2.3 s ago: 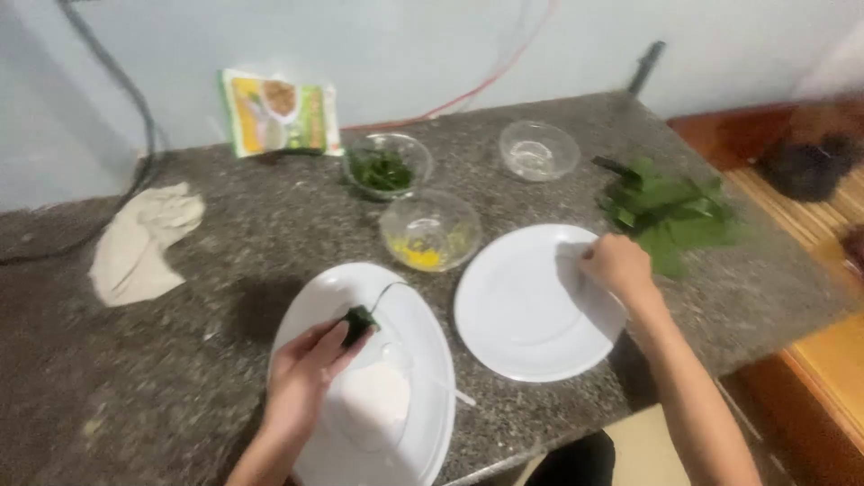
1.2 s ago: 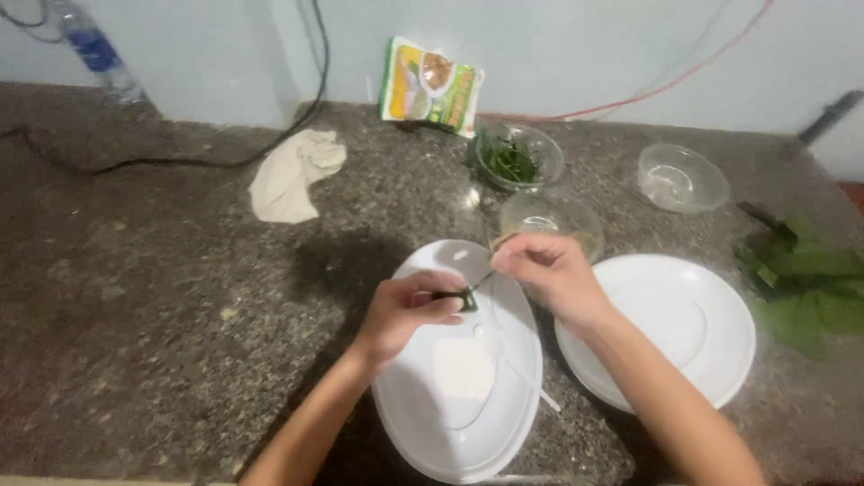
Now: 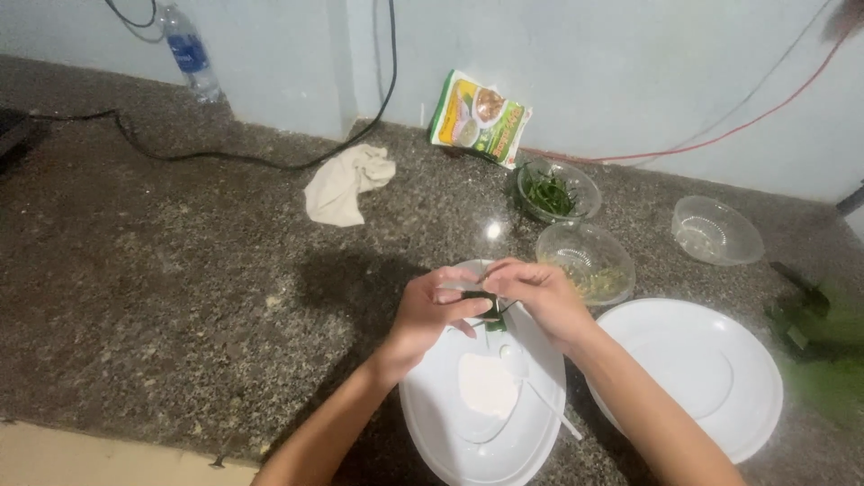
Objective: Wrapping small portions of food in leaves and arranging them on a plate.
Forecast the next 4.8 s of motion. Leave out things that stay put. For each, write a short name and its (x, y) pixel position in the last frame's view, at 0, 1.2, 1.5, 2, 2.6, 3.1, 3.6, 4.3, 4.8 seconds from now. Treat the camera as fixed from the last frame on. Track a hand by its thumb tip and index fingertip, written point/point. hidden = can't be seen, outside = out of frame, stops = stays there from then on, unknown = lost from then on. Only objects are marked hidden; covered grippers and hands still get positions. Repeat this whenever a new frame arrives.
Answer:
small green leaf-wrapped food parcel: (477, 300) (492, 316) (491, 317) (493, 316) (501, 325) (494, 327) (498, 333) (502, 343) (504, 333)
thin leaf tying strip: (471, 281) (487, 292) (488, 294) (498, 309) (503, 312) (498, 317) (497, 319) (504, 327) (509, 328)
left hand: (492, 303)/(479, 280) (502, 305)/(496, 300) (493, 307)/(492, 299) (491, 316)/(491, 308) (498, 321)/(500, 314) (490, 320)/(498, 317) (500, 324)/(500, 319) (501, 335)/(500, 323) (501, 328)/(502, 319)
right hand: (489, 284)/(483, 286) (500, 341)/(494, 343) (508, 355)/(499, 348) (509, 322)/(508, 311) (512, 315)/(504, 308) (506, 324)/(498, 317) (501, 323)/(496, 320) (522, 335)/(508, 331) (514, 335)/(519, 332)

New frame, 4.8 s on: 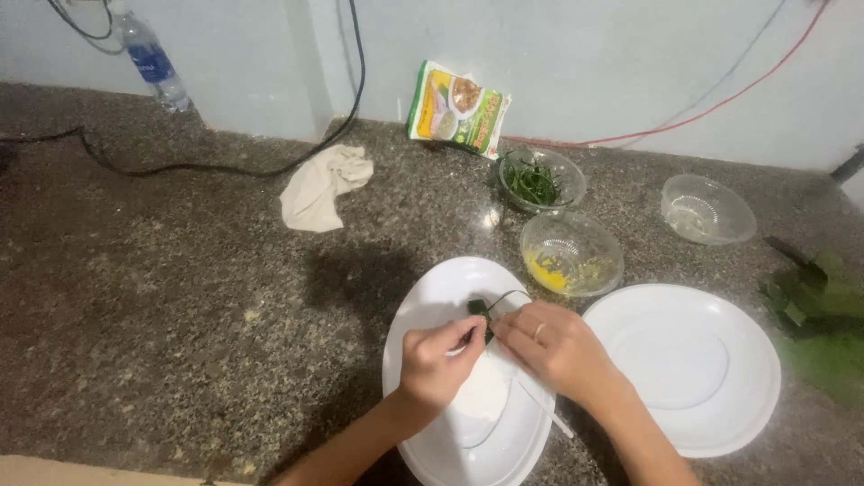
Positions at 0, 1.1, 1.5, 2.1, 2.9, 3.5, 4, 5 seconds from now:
small green leaf-wrapped food parcel: (483, 333) (494, 327) (488, 329) (491, 332) (495, 326) (506, 343) (504, 340) (492, 332)
thin leaf tying strip: (489, 328) (495, 337) (493, 331) (494, 337) (496, 332) (508, 343) (507, 340) (489, 323)
left hand: (482, 328)/(481, 319) (485, 339)/(489, 333) (486, 342)/(474, 327) (488, 341)/(484, 333) (493, 341)/(487, 339) (489, 349)/(497, 352) (497, 340)/(497, 373) (468, 320)/(474, 314)
right hand: (493, 336)/(499, 332) (502, 343)/(503, 347) (508, 344)/(511, 336) (518, 350)/(499, 348) (497, 341)/(509, 336) (510, 355)/(515, 356) (511, 353)/(509, 353) (503, 342)/(504, 341)

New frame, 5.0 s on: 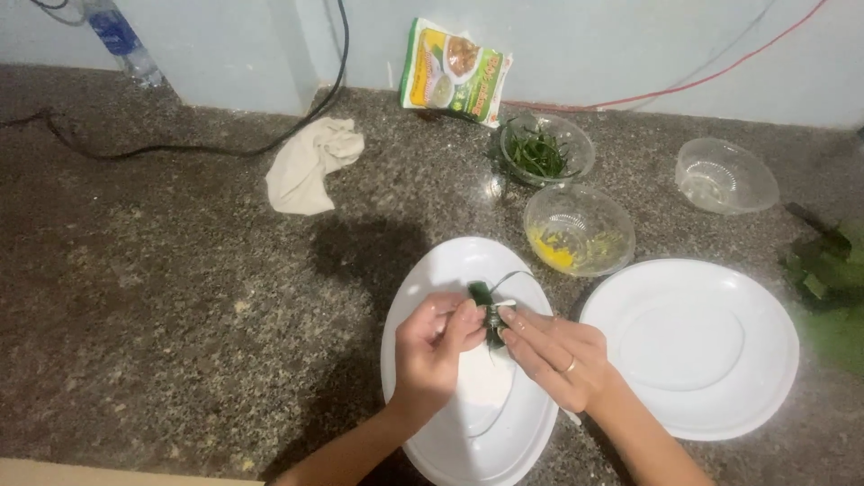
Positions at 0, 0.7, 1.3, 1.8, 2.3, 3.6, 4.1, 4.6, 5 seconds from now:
small green leaf-wrapped food parcel: (495, 324) (496, 312) (497, 307) (509, 321) (503, 322) (473, 301) (473, 302) (482, 308) (481, 309)
thin leaf tying strip: (493, 315) (500, 313) (512, 314) (498, 324) (503, 318) hidden hidden (494, 318) (481, 317)
left hand: (469, 313)/(476, 303) (487, 317)/(478, 294) (487, 319)/(479, 300) (496, 333)/(491, 313) (497, 331)/(489, 310) (461, 303)/(452, 282) (465, 302)/(456, 281) (477, 307)/(466, 295) (475, 306)/(465, 288)
right hand: (508, 335)/(509, 335) (517, 322)/(543, 300) (530, 322)/(538, 304) (521, 332)/(520, 309) (512, 335)/(516, 318) (471, 396)/(448, 356) (486, 345)/(484, 327) (504, 328)/(508, 321) (497, 333)/(484, 324)

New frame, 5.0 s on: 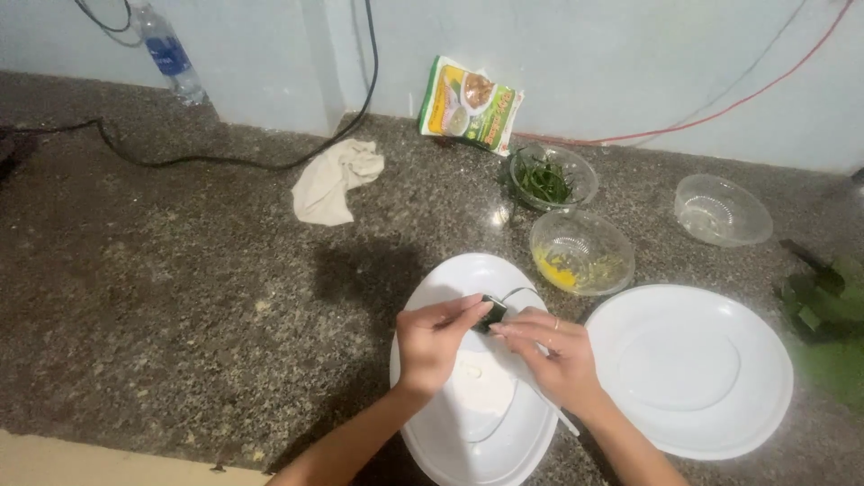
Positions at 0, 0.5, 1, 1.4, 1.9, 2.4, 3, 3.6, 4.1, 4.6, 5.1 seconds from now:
small green leaf-wrapped food parcel: (491, 315) (491, 321) (509, 312) (501, 320) (503, 330) (507, 333) (506, 330) (504, 325) (502, 323) (501, 326) (510, 332)
thin leaf tying strip: (491, 321) (495, 312) (510, 303) (504, 313) (504, 321) (507, 325) (510, 325) (510, 320) (514, 319) (515, 321) (517, 327)
left hand: (485, 312)/(477, 295) (488, 314)/(488, 299) (494, 314)/(504, 297) (493, 321)/(493, 308) (508, 335)/(509, 332) (504, 337)/(507, 337) (498, 330)/(498, 328) (496, 329)/(493, 319) (488, 332)/(491, 319) (492, 325)/(490, 318) (502, 328)/(502, 321)
right hand: (506, 337)/(494, 327) (504, 324)/(498, 316) (513, 312)/(521, 302) (509, 314)/(512, 307) (513, 323)/(509, 316) (514, 323)/(509, 317) (527, 313)/(522, 310) (525, 320)/(532, 303) (596, 329)/(558, 296) (536, 326)/(539, 314) (529, 328)/(531, 323)

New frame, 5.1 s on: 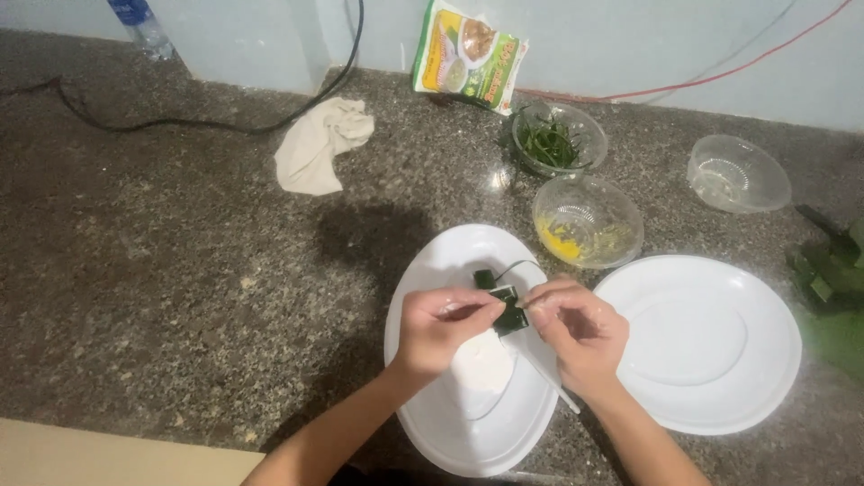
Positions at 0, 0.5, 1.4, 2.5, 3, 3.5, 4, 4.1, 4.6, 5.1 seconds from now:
small green leaf-wrapped food parcel: (508, 311) (503, 303) (509, 308) (504, 308) (510, 317) (500, 322) (503, 303) (506, 308) (519, 334) (508, 325)
thin leaf tying strip: (514, 305) (513, 299) (513, 303) (505, 303) (511, 313) (506, 315) (507, 302) (510, 307) (523, 340) (514, 332)
left hand: (498, 306)/(499, 298) (492, 300)/(490, 293) (496, 306)/(497, 299) (500, 307)/(499, 296) (502, 315)/(510, 311) (497, 310)/(505, 316) (491, 311)/(503, 300) (489, 317)/(505, 306) (501, 339)/(516, 332) (509, 328)/(514, 326)
right hand: (528, 307)/(530, 303) (564, 295)/(559, 283) (528, 301)/(530, 294) (512, 308)/(509, 303) (517, 307)/(510, 302) (510, 324)/(505, 319) (506, 311)/(520, 305) (511, 321)/(524, 317) (534, 349)/(536, 355) (515, 338)/(516, 346)

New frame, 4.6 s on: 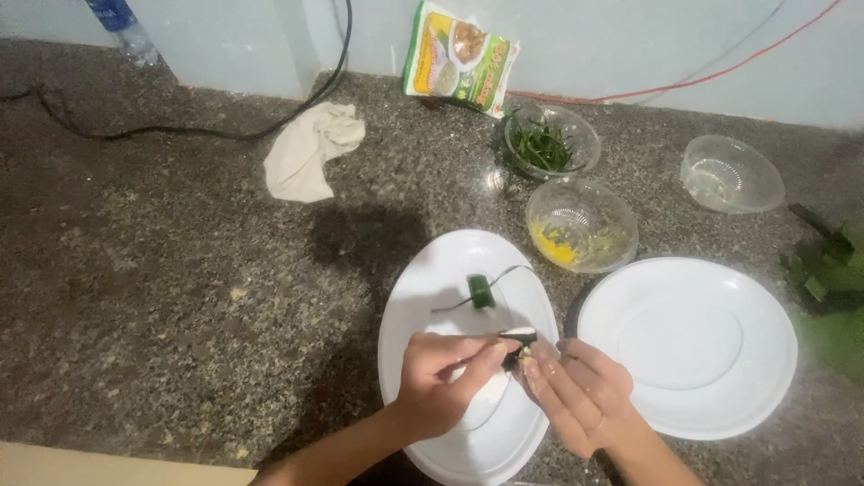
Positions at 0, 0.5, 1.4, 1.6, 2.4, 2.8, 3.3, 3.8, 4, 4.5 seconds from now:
small green leaf-wrapped food parcel: (517, 347) (505, 337) (480, 313) (478, 311) (474, 305) (477, 307) (488, 300) (491, 303) (491, 307) (493, 317)
thin leaf tying strip: (521, 352) (512, 345) (482, 314) (482, 315) (475, 307) (481, 311) (496, 307) (496, 316) (497, 314) (497, 305)
left hand: (498, 353)/(513, 345) (506, 341)/(511, 339) (468, 301)/(473, 295) (466, 296)/(472, 289) (464, 289)/(471, 293) (473, 287)/(483, 289) (478, 286)/(486, 282) (503, 321)/(486, 307) (503, 322)/(488, 310) (510, 319)/(505, 319)
right hand: (532, 361)/(534, 368) (512, 350)/(514, 358) (490, 327)/(503, 338) (490, 319)/(498, 333) (509, 331)/(511, 330) (486, 322)/(482, 312) (504, 301)/(495, 297) (502, 311)/(501, 294) (499, 312)/(500, 297) (531, 294)/(528, 284)

